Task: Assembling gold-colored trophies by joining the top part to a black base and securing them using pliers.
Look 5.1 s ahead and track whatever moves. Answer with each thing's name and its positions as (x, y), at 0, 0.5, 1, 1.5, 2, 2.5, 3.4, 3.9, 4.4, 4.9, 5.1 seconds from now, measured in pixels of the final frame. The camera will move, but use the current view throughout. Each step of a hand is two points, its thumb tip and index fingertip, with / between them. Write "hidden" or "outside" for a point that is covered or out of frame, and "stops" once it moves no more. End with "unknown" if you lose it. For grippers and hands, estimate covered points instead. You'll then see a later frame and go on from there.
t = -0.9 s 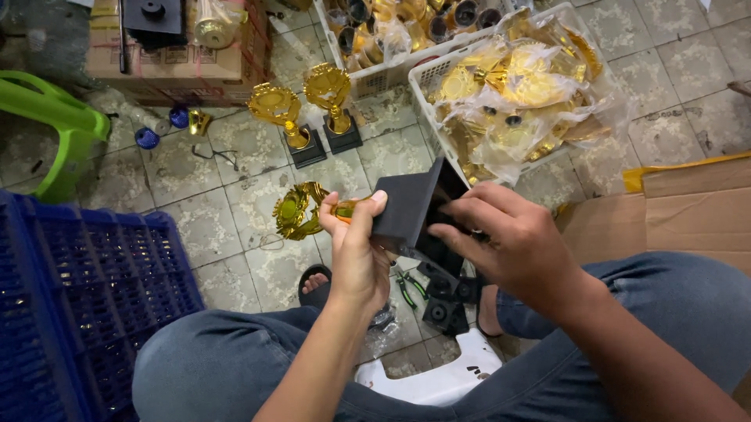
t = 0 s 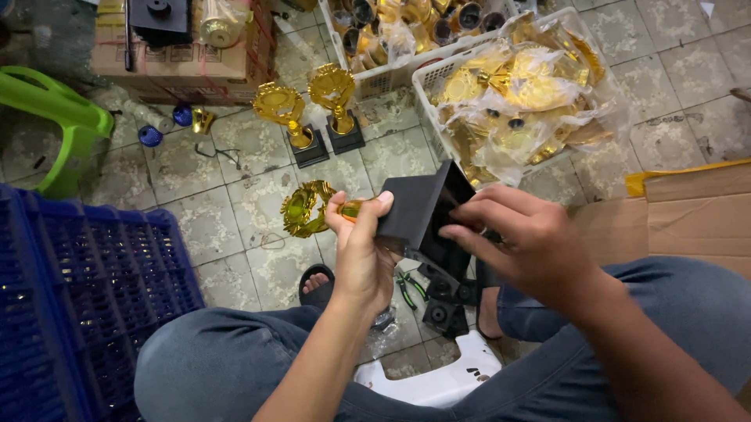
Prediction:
gold trophy with black base: (394, 212) (399, 218) (413, 226) (432, 234) (428, 234) (417, 229) (414, 230) (391, 218) (374, 200) (385, 207) (364, 202)
left hand: (379, 198)/(347, 195) (385, 199)/(362, 201) (397, 201)/(376, 210) (410, 207)/(425, 222) (406, 208)/(417, 225) (400, 202)/(414, 213) (397, 204)/(405, 214) (374, 198)/(351, 206) (355, 189)/(324, 188) (363, 194)/(333, 193) (363, 193)/(309, 189)
right hand: (447, 236)/(454, 220) (456, 233)/(449, 218) (447, 248)/(462, 228) (461, 247)/(456, 224) (459, 247)/(449, 227) (439, 232)/(443, 220) (449, 233)/(436, 226) (425, 222)/(434, 217) (438, 220)/(438, 200) (428, 222)/(429, 203) (427, 213)/(430, 206)

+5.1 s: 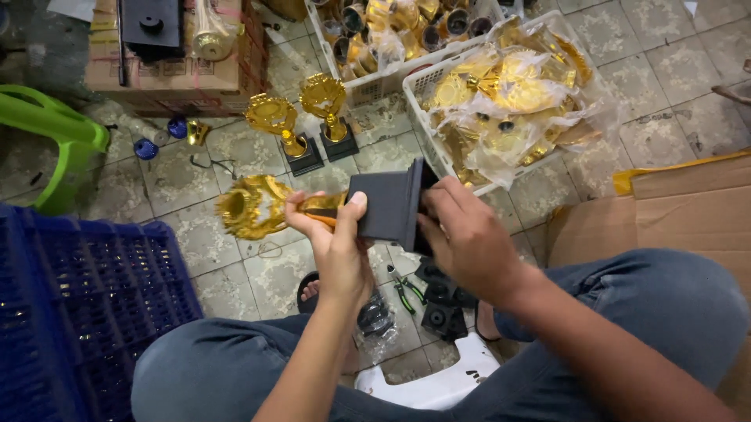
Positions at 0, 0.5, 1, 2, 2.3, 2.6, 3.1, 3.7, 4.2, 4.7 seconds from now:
gold trophy with black base: (354, 207) (341, 207) (355, 209) (352, 206) (369, 208) (376, 213) (380, 213) (372, 216) (346, 218) (347, 217)
left hand: (354, 198)/(300, 196) (364, 195)/(288, 187) (358, 195)/(306, 194) (361, 191)/(301, 191) (360, 193)/(316, 193) (359, 195)/(324, 198) (360, 195)/(326, 198) (367, 194)/(323, 196) (360, 193)/(303, 197) (360, 198)/(308, 197)
right hand: (417, 216)/(419, 210) (423, 214)/(413, 212) (409, 213)/(414, 202) (417, 219)/(414, 210) (419, 213)/(425, 216) (430, 214)/(428, 214) (420, 220)/(424, 215) (410, 219)/(420, 224) (412, 221)/(405, 218) (406, 226)/(407, 221)

